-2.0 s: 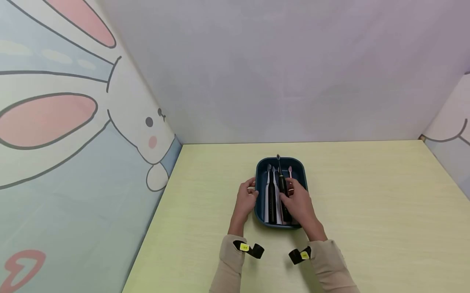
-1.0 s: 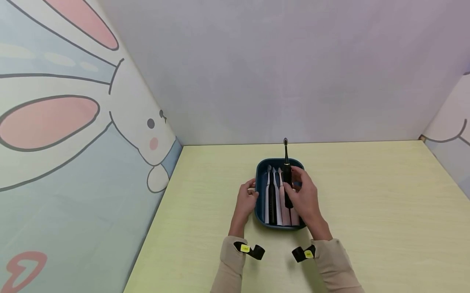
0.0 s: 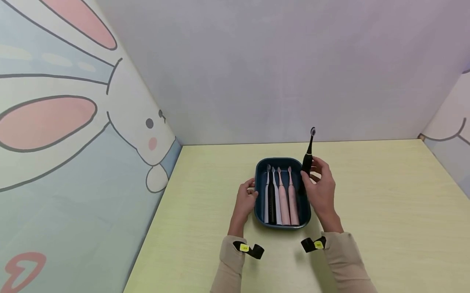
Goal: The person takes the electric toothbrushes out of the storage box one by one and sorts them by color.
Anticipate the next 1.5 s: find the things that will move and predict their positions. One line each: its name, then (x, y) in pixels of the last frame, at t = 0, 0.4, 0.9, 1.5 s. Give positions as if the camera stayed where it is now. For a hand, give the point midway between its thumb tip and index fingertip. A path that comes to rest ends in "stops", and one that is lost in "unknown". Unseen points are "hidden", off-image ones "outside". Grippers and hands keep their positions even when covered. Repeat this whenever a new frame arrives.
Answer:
black electric toothbrush: (307, 164) (317, 157) (322, 157) (325, 160)
right hand: (311, 165) (322, 158) (327, 157) (330, 160)

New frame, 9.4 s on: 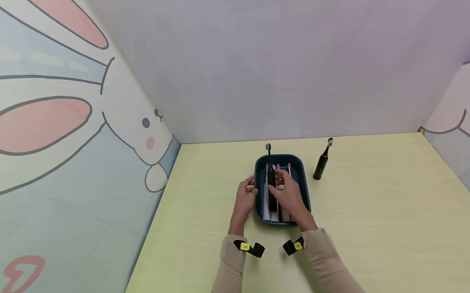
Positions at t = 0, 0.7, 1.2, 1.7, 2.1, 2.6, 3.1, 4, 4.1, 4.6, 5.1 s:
black electric toothbrush: (272, 181) (276, 177) (283, 173) (294, 171) (302, 169) (316, 168) (328, 167) (339, 165) stops
right hand: (272, 179) (277, 176) (285, 174) (296, 172) (306, 171) (320, 171) (333, 170) (343, 166) stops

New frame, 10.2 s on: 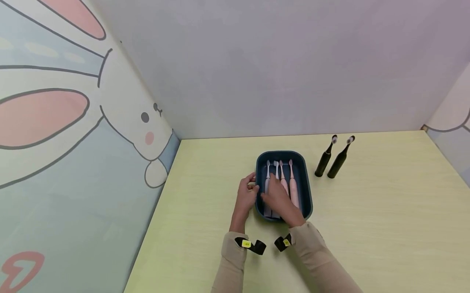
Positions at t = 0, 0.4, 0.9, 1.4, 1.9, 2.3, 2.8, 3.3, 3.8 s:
white electric toothbrush: (267, 190) (268, 189) (267, 187) (267, 185) (269, 179) (271, 173) (276, 170) (288, 165) (306, 161)
right hand: (267, 184) (267, 183) (267, 183) (265, 179) (268, 172) (271, 166) (275, 165) (290, 161) (311, 156)

